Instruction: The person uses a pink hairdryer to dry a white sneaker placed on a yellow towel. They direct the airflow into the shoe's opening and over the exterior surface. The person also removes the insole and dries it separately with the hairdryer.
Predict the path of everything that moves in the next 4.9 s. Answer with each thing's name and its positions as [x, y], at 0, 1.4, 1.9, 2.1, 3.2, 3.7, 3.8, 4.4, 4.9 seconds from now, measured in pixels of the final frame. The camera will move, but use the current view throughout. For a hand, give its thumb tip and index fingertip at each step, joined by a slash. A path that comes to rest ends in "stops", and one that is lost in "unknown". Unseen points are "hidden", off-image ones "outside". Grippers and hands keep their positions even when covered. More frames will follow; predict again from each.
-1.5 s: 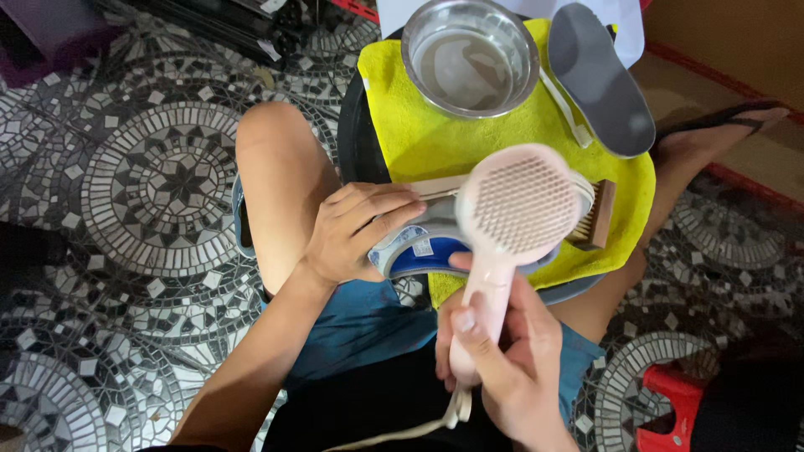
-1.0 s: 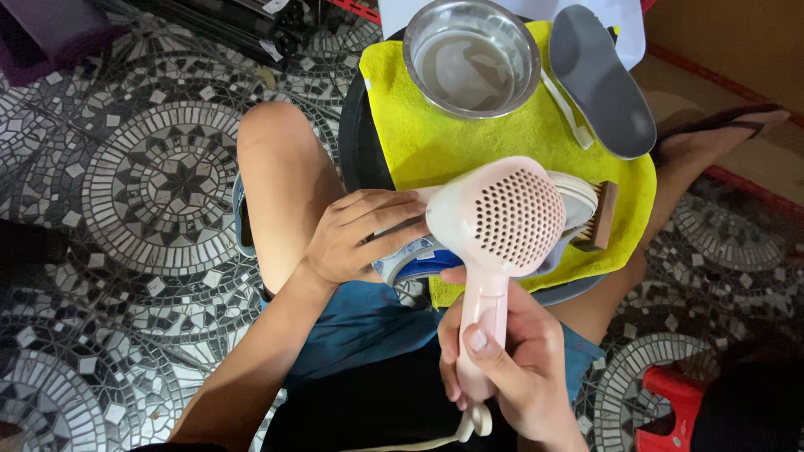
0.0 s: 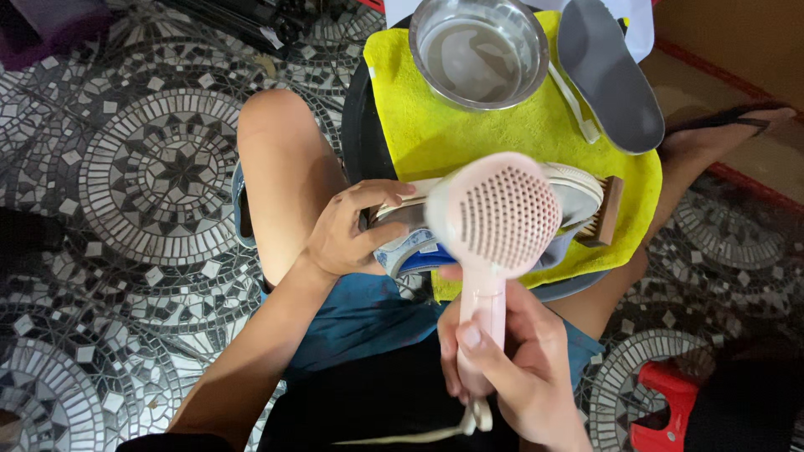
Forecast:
pink and white hairdryer: [492, 241] [490, 247] [499, 253] [478, 266] [438, 264] [487, 246] [489, 246] [493, 240] [480, 245]
white sneaker with blue stripes: [477, 221] [476, 219] [478, 217] [491, 211] [493, 215] [486, 215] stops
right hand: [462, 327]/[445, 270] [455, 329]/[440, 275] [458, 332]/[450, 307] [461, 355]/[435, 301] [423, 342]/[431, 362] [454, 324]/[437, 283] [453, 326]/[436, 282] [454, 314]/[445, 282] [456, 332]/[429, 290]

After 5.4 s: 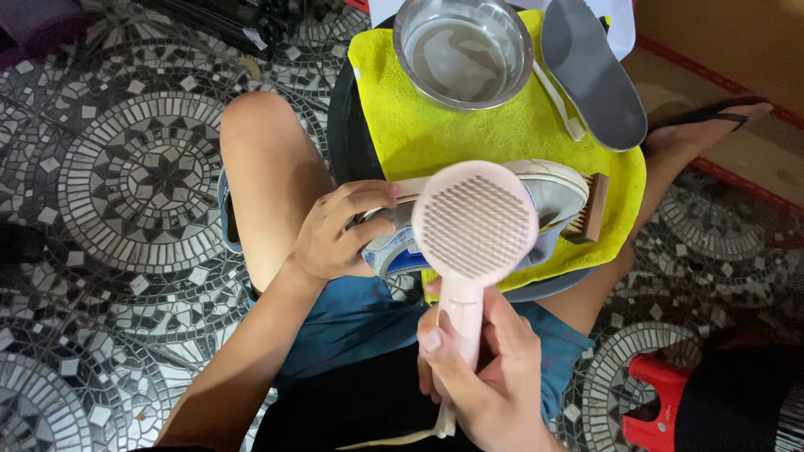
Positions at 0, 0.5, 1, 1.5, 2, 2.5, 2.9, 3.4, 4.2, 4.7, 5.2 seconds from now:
pink and white hairdryer: [472, 249] [469, 246] [468, 234] [471, 247] [471, 236] [475, 250] [458, 246] [426, 241] [440, 256] [446, 246] [461, 217]
white sneaker with blue stripes: [474, 216] [473, 215] [475, 216] [475, 215] [475, 215] [475, 216] [486, 212] [485, 211] [489, 213] [473, 184] [464, 175]
left hand: [396, 252]/[387, 224] [393, 248]/[388, 224] [391, 254]/[387, 224] [393, 256]/[387, 225] [395, 259]/[388, 224] [394, 251]/[388, 222] [393, 252]/[389, 221] [389, 261]/[377, 212] [396, 258]/[391, 203] [403, 224]/[405, 161] [391, 174]/[409, 141]
right hand: [424, 330]/[427, 294] [445, 341]/[424, 301] [426, 307]/[427, 276] [435, 332]/[424, 290] [428, 306]/[427, 277] [433, 327]/[428, 288] [413, 317]/[420, 287] [397, 317]/[412, 316] [399, 329]/[418, 320] [392, 327]/[406, 328] [412, 276]/[419, 273]

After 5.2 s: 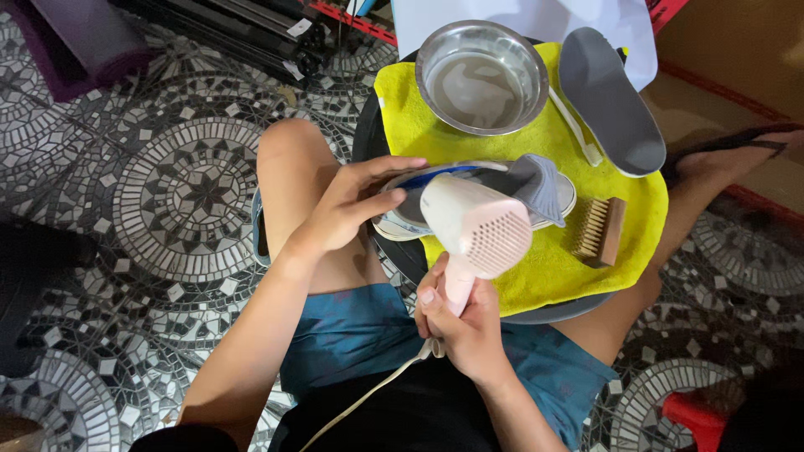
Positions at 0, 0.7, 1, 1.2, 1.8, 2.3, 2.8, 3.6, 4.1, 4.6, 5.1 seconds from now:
pink and white hairdryer: [471, 235] [460, 224] [457, 224] [457, 223] [457, 224] [463, 223] [465, 225] [464, 226] [531, 284] [581, 276] [544, 279]
white sneaker with blue stripes: [475, 196] [477, 191] [478, 190] [477, 190] [484, 193] [490, 187] [475, 195] [475, 195] [473, 196] [469, 197] [476, 208]
left hand: [406, 194]/[424, 164] [411, 170]/[385, 164] [385, 177]/[386, 168] [390, 181]/[389, 176] [406, 181]/[398, 187] [432, 269]/[438, 153] [437, 247]/[422, 167] [437, 248]/[422, 166] [436, 243]/[422, 167] [436, 241]/[421, 169] [427, 242]/[434, 202]
right hand: [423, 290]/[430, 288] [413, 276]/[425, 272] [410, 278]/[423, 274] [411, 278]/[424, 270] [418, 277]/[426, 276] [427, 278]/[429, 280] [428, 280]/[428, 274] [428, 281]/[428, 272] [464, 326]/[469, 318] [508, 300]/[516, 304] [486, 338]/[504, 353]

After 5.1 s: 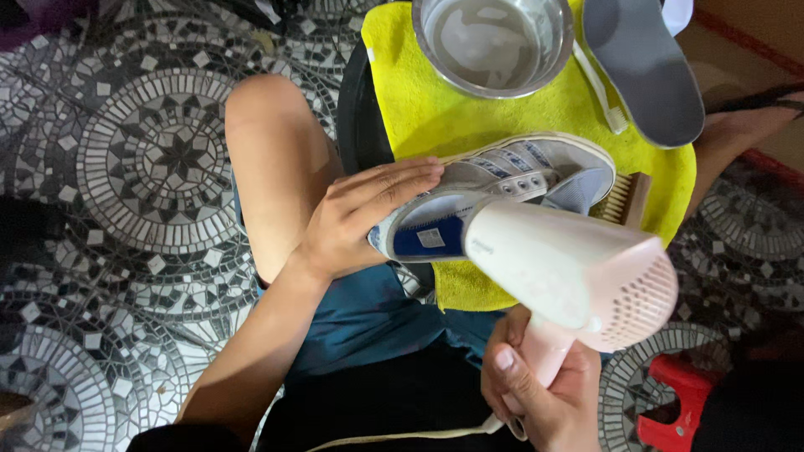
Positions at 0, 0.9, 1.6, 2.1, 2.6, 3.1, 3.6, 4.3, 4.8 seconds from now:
pink and white hairdryer: [565, 281] [502, 266] [511, 267] [505, 264] [506, 264] [505, 269] [506, 268] [500, 260] [499, 260]
left hand: [428, 234]/[437, 185] [444, 262]/[431, 180] [434, 236]/[433, 185] [431, 231]/[435, 184] [435, 235]/[437, 187] [429, 249]/[440, 195] [432, 246]/[440, 193] stops
right hand: [497, 350]/[515, 362] [457, 332]/[467, 335] [464, 327]/[472, 334] [457, 321]/[468, 325] [457, 321]/[467, 325] [453, 324]/[470, 341] [452, 324]/[467, 338] [444, 314]/[463, 325] [445, 331]/[447, 307]

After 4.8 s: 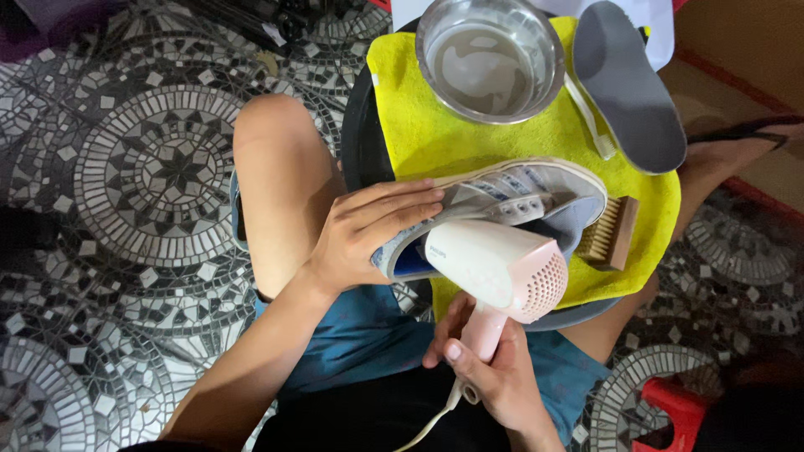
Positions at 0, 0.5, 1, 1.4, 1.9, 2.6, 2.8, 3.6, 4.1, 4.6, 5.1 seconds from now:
pink and white hairdryer: [498, 276] [496, 275] [498, 274] [494, 273] [485, 266] [634, 270] [627, 280] [575, 314] [557, 279] [494, 262] [481, 267]
white sneaker with blue stripes: [485, 211] [482, 213] [486, 212] [487, 212] [493, 207] [500, 196] [515, 197] [505, 195] [486, 194] [481, 197] [487, 207]
left hand: [438, 260]/[440, 209] [433, 256]/[438, 209] [439, 259]/[439, 206] [439, 262]/[438, 206] [437, 259]/[436, 200] [452, 245]/[439, 140] [496, 237]/[497, 209] [504, 199]/[472, 208] [444, 262]/[422, 130] [443, 248]/[426, 169] [441, 256]/[427, 182]
right hand: [445, 345]/[447, 321] [469, 338]/[451, 317] [479, 337]/[449, 337] [483, 342]/[455, 338] [490, 337]/[444, 333] [593, 343]/[548, 315] [593, 354]/[543, 325] [540, 392]/[501, 388] [512, 361]/[482, 330] [467, 340]/[446, 317] [462, 334]/[439, 319]

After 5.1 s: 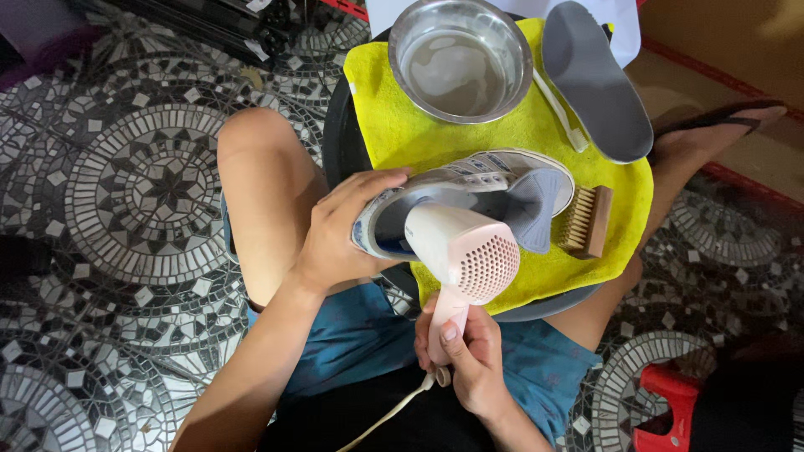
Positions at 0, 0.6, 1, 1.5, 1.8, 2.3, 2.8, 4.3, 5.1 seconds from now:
pink and white hairdryer: [462, 260] [467, 267] [505, 287] [512, 288] [514, 287] [505, 285] [500, 281] [514, 279] [474, 265]
white sneaker with blue stripes: [462, 201] [462, 207] [462, 212] [469, 227] [468, 229] [465, 229] [465, 227] [465, 222] [458, 205]
left hand: [422, 251]/[404, 181] [412, 244]/[410, 202] [409, 250]/[410, 203] [401, 251]/[425, 233] [388, 246]/[414, 222] [393, 250]/[416, 229] [396, 238]/[410, 222] [405, 248]/[412, 210] [406, 236]/[403, 185]
right hand: [447, 325]/[425, 313] [454, 337]/[432, 330] [486, 366]/[455, 355] [483, 376]/[453, 354] [482, 375]/[455, 354] [481, 368]/[452, 352] [478, 360]/[450, 345] [494, 357]/[458, 339] [463, 333]/[435, 319]

